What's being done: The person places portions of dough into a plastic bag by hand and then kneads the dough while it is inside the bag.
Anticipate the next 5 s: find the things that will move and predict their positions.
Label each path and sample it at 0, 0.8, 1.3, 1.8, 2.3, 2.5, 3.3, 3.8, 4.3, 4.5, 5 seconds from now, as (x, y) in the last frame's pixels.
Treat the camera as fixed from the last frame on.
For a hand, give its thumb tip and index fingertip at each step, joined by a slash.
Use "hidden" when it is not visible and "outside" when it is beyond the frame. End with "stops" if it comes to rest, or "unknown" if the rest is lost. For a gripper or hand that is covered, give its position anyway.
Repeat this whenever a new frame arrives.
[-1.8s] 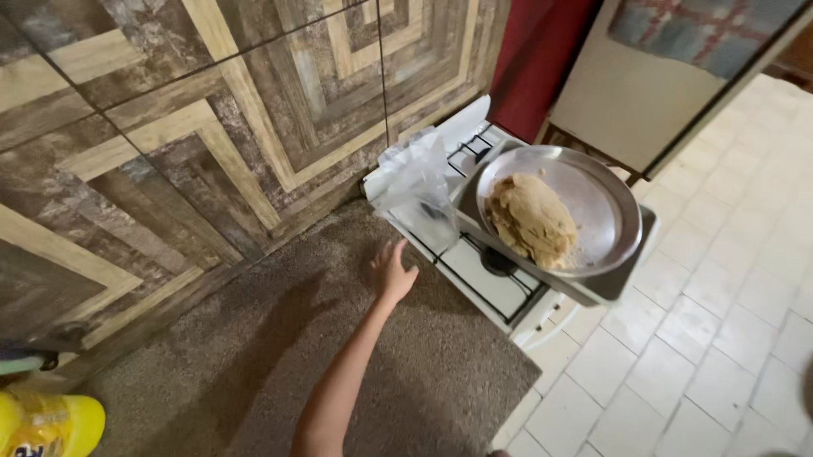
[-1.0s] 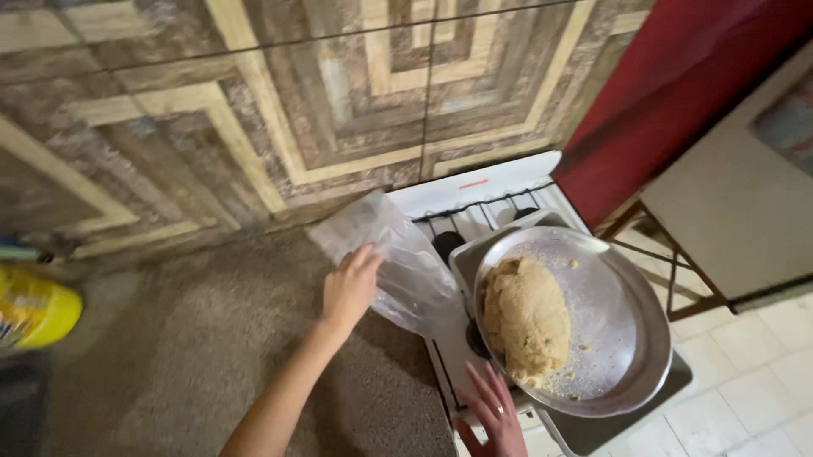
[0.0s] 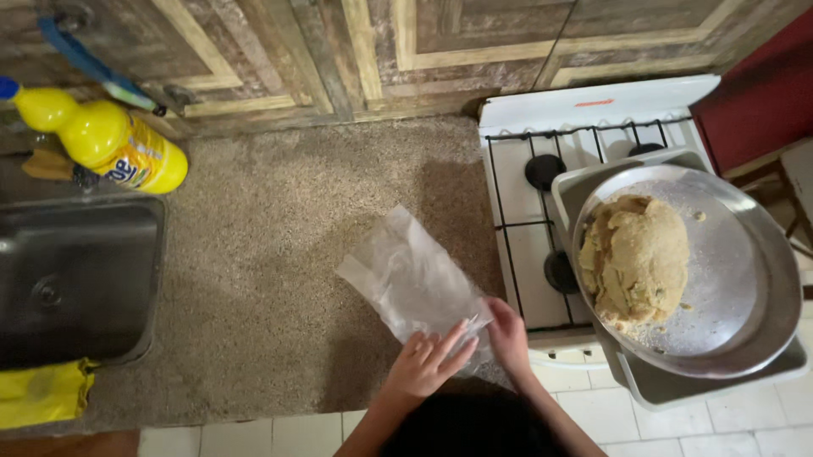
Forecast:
clear plastic bag: (417, 286) (458, 327) (471, 293) (491, 287) (473, 298) (495, 315) (477, 299) (450, 267) (430, 261) (441, 262) (455, 266)
left hand: (458, 355)/(474, 345) (392, 315)/(410, 306) (412, 323)/(429, 271) (442, 344)/(436, 286) (447, 335)/(459, 305) (433, 303)/(439, 287) (434, 302)/(432, 290) (415, 298)/(406, 282) (424, 292)/(419, 276) (425, 295)/(415, 278) (439, 299)/(428, 271)
right hand: (482, 319)/(474, 315) (539, 334)/(519, 324) (520, 293)/(529, 273) (470, 329)/(456, 312) (476, 355)/(472, 328) (561, 377)/(541, 359) (635, 302)/(694, 279) (662, 303)/(684, 272) (628, 303)/(675, 270) (646, 295)/(675, 271) (623, 298)/(674, 258)

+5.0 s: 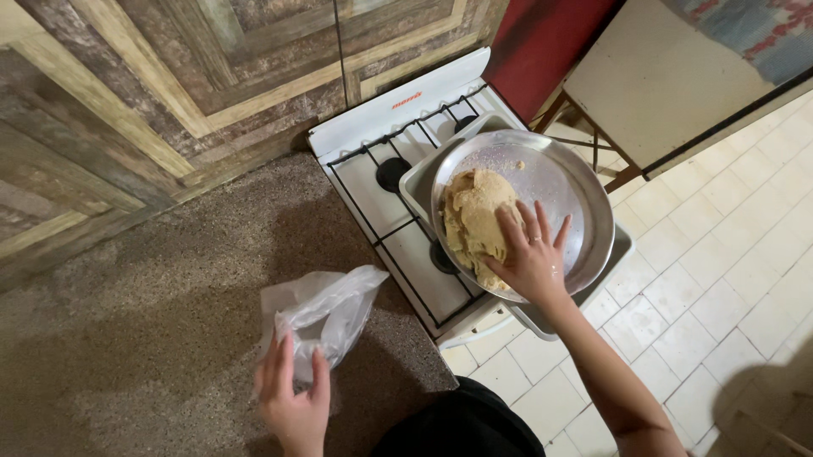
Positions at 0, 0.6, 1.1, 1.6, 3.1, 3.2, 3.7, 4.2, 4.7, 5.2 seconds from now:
clear plastic bag: (323, 315) (350, 312) (375, 292) (377, 287) (312, 358) (312, 358) (295, 359) (114, 444) (152, 436) (152, 436)
flat dough slice: (489, 211) (492, 205) (525, 189) (501, 208) (308, 336) (308, 336) (306, 343) (172, 395) (171, 421) (171, 421)
left hand: (319, 357)/(291, 339) (328, 348)/(303, 319) (356, 321)/(328, 284) (356, 314)/(333, 265) (295, 418)/(267, 377) (301, 419)/(267, 376) (275, 417)/(219, 388) outside (427, 310)/(422, 292) (445, 233)/(448, 245)
right hand: (479, 265)/(499, 214) (495, 246)/(496, 221) (548, 187)/(545, 186) (536, 201)/(535, 198) (446, 318)/(443, 316) (445, 318)/(443, 316) (356, 377)/(347, 362) (616, 270)/(611, 259) (605, 226)/(619, 208) (601, 203)/(602, 219)

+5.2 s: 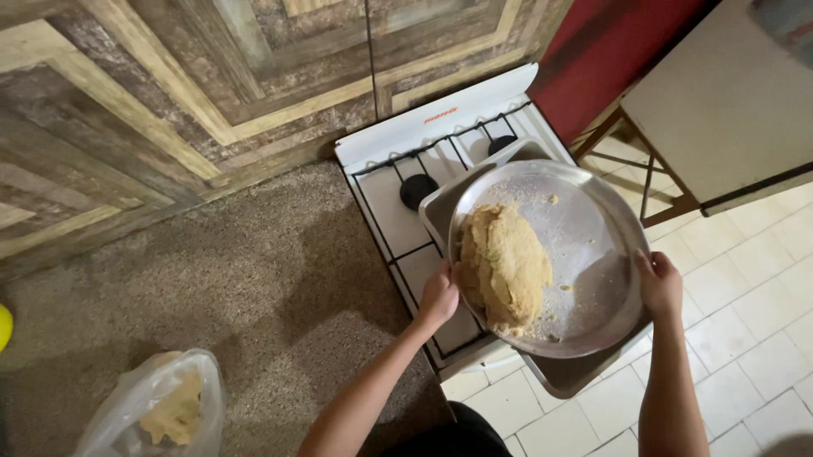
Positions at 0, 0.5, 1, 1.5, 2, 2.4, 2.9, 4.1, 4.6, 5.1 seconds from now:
clear plastic bag: (155, 409) (155, 409) (155, 409) (155, 409) (155, 409) (156, 435) (179, 412) (171, 421) (168, 420) (182, 406)
round metal tray: (549, 258) (515, 266) (359, 361) (334, 355) (325, 363) stops
pile of dough slices: (504, 268) (450, 294) (294, 404) (272, 387) (253, 404) stops
flat dough slice: hidden hidden hidden hidden hidden hidden (254, 379) outside outside (125, 439)
left hand: (460, 269)/(463, 279) (399, 306)/(401, 315) (255, 428)/(272, 427) (231, 405)/(222, 389) outside outside outside outside outside outside
right hand: (640, 256)/(639, 273) (623, 259)/(627, 279) (444, 335)/(454, 338) (426, 352)/(437, 357) (363, 369)/(357, 355) (265, 370)/(251, 349) (254, 375)/(253, 350) (143, 445)/(152, 441) outside (128, 426)/(141, 425)

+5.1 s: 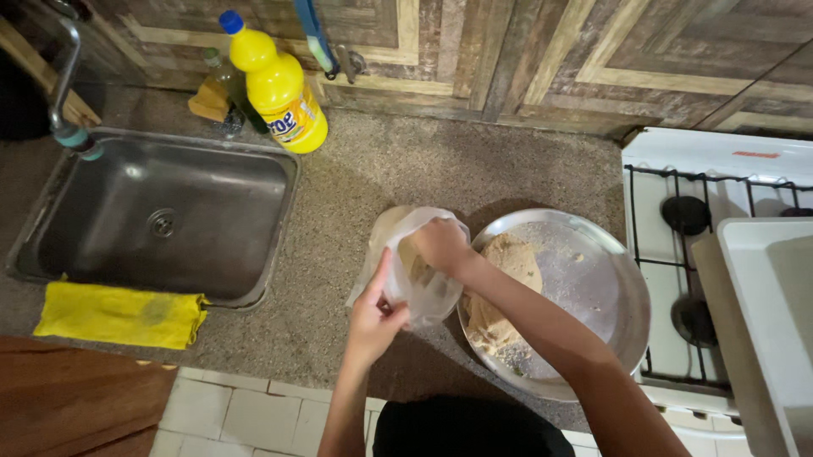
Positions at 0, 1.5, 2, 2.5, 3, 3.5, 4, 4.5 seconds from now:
flat dough slice: hidden (520, 279) (558, 269) (501, 258) (404, 265) (410, 264) hidden hidden
left hand: (402, 317)/(385, 266) (430, 337)/(412, 279) (427, 336)/(411, 277) (423, 334)/(407, 278) (407, 303)/(382, 244) (406, 304)/(389, 252) (401, 328)/(388, 272) (415, 333)/(401, 276)
right hand: (419, 250)/(426, 255) (536, 271)/(534, 260) (582, 275)/(581, 268) (534, 265)/(530, 261) (388, 271)/(391, 267) (403, 252)/(411, 258) (529, 255)/(528, 231) (523, 272)/(526, 259)

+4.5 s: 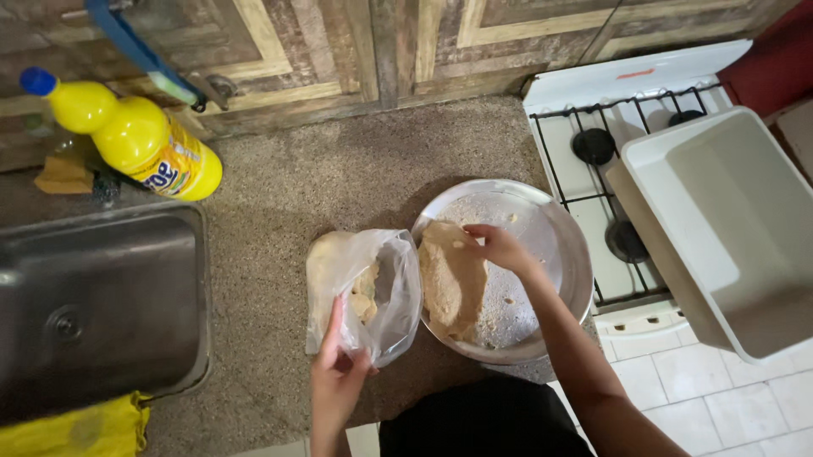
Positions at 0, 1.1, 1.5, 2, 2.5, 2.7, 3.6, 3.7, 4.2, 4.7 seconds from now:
clear plastic bag: (365, 292) (363, 296) (361, 301) (360, 304) (354, 303) (345, 302) (348, 309) (359, 306) (358, 311) (368, 308)
flat dough slice: (460, 260) (471, 254) (502, 256) (515, 256) (489, 258) (423, 259) (351, 288) (349, 300) (358, 311) (358, 311)
left hand: (370, 360)/(336, 307) (368, 364)/(339, 309) (371, 376)/(338, 312) (368, 375)/(327, 318) (368, 362)/(311, 314) (366, 353)/(314, 300) (355, 357)/(308, 300) (349, 369)/(300, 313) (353, 379)/(316, 318) (356, 375)/(314, 321)
right hand: (462, 252)/(462, 236) (487, 260)/(490, 247) (530, 268)/(533, 257) (544, 264)/(549, 251) (526, 263)/(528, 256) (456, 264)/(454, 254) (359, 331)/(336, 326) (382, 345)/(338, 347) (475, 274)/(466, 251) (462, 268)/(453, 239)

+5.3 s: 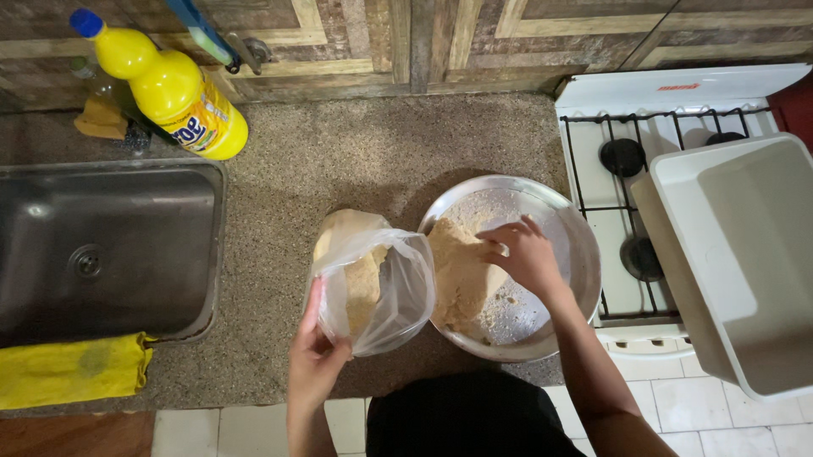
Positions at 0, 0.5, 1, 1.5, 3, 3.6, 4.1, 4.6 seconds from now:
clear plastic bag: (372, 283) (375, 285) (367, 288) (347, 285) (368, 285) stops
flat dough slice: (470, 258) (506, 253) (481, 256) (351, 280) (363, 290) stops
flat dough slice: hidden hidden hidden hidden (454, 253) (475, 263) (524, 240) (519, 247)
left hand: (348, 351)/(315, 290) (358, 352)/(327, 290) (366, 361)/(334, 292) (357, 344)/(318, 287) (355, 356)/(324, 293) (354, 360)/(322, 296) (360, 355)/(326, 291) (360, 357)/(331, 288)
right hand: (479, 262)/(479, 242) (534, 257)/(537, 250) (517, 250)/(518, 252) (358, 260)/(351, 254) (449, 232)/(447, 214) (494, 248)/(491, 239) (553, 251)/(553, 240) (556, 252)/(555, 239)

